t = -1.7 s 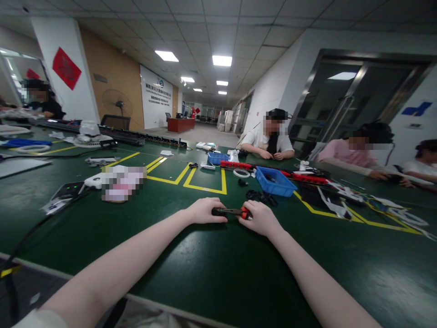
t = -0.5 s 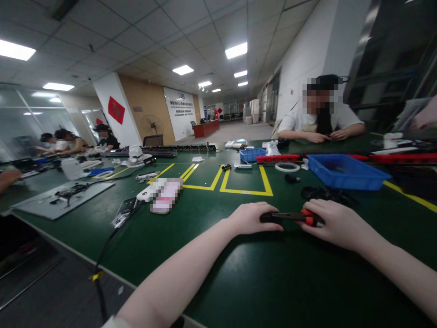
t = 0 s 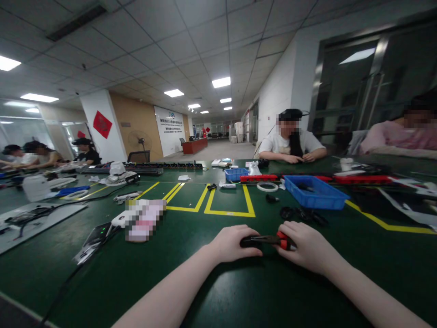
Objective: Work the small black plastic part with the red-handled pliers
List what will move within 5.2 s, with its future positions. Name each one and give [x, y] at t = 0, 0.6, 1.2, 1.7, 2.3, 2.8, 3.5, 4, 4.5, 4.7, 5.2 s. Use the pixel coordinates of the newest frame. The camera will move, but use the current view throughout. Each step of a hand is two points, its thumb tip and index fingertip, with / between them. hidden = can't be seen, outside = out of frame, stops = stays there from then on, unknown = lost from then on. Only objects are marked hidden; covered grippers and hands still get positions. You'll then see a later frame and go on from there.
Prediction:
red-handled pliers: [280, 241] [288, 244] [288, 244] [286, 243] [296, 248] [284, 241] [284, 243] [287, 243] [286, 251] stops
small black plastic part: [249, 242] [255, 250] [249, 243] [251, 242] [251, 242] [251, 242] [252, 256] [249, 252] stops
left hand: [264, 256]/[262, 237] [264, 263]/[265, 247] [254, 249]/[257, 232] unknown
right hand: [278, 245]/[282, 240] [289, 248]/[289, 243] [290, 251]/[292, 246] [285, 247]/[285, 243] [285, 246]/[284, 241] [281, 247]/[281, 235] [285, 250]/[289, 241] [293, 254]/[292, 236] [296, 259]/[285, 238] [294, 260]/[283, 239] [294, 263]/[282, 240]

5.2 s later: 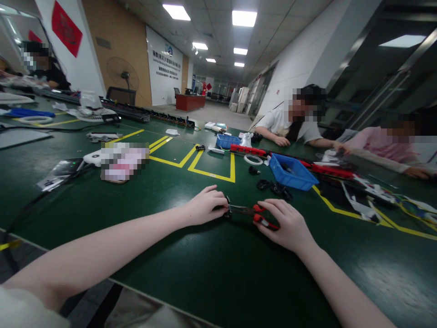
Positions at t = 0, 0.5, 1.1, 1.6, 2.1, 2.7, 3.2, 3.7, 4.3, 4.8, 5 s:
left hand: [225, 211]/[227, 212] [225, 213]/[227, 212] [227, 222]/[226, 212] [227, 221]/[226, 213] [226, 221]/[227, 213] [226, 213]/[226, 212] [225, 212]/[226, 212] [226, 210]/[227, 211] [225, 211]/[225, 212] stops
right hand: [260, 221]/[257, 203] [258, 222]/[254, 205] [257, 224]/[253, 209] stops

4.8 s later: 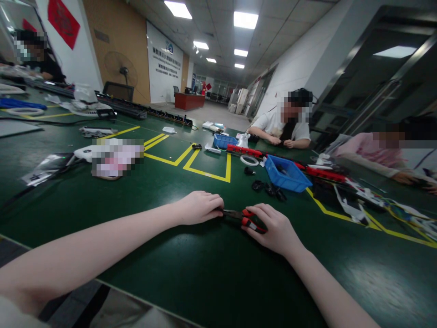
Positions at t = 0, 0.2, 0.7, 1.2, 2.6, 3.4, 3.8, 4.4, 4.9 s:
left hand: [221, 213]/[220, 210] [220, 213]/[218, 210] [220, 211]/[218, 209] [220, 210]/[221, 210] [221, 210]/[222, 210] [220, 212]/[222, 211] [220, 213]/[223, 211] [220, 214]/[228, 205] [221, 220]/[223, 208]

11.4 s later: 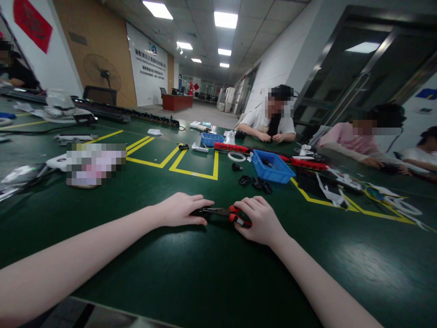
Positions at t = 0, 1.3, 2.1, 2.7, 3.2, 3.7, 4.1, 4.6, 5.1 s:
left hand: [207, 222]/[214, 203] [210, 220]/[216, 203] [208, 224]/[219, 210] [200, 219]/[218, 214] [195, 215]/[217, 208] [194, 201]/[212, 198] [207, 220]/[212, 205] [206, 218]/[204, 212] [205, 218]/[206, 210]
right hand: [237, 219]/[234, 208] [240, 217]/[237, 205] [242, 219]/[237, 207] [241, 220]/[234, 206] [242, 214]/[237, 201] [243, 213]/[238, 198] [243, 213]/[237, 198] [239, 214]/[233, 200] [238, 213]/[232, 201]

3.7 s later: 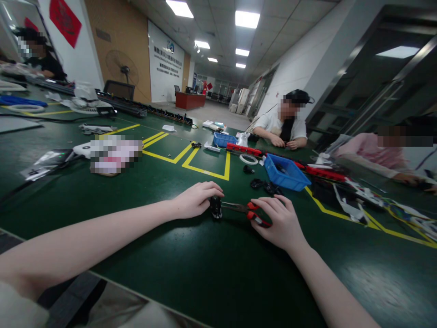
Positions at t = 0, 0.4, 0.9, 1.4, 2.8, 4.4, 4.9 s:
red-handled pliers: [250, 210] [249, 211] [245, 212] [243, 212] [242, 215] [239, 215] [238, 216]
left hand: [207, 200]/[225, 199] [219, 220]/[224, 206] [218, 218]/[216, 211] [216, 217]/[218, 210] [218, 224]/[227, 196] unknown
right hand: [255, 217]/[251, 202] [255, 217]/[250, 201] [251, 218]/[246, 203] [250, 217]/[245, 204] [248, 222]/[243, 209] [240, 224]/[240, 208] [240, 225]/[240, 209]

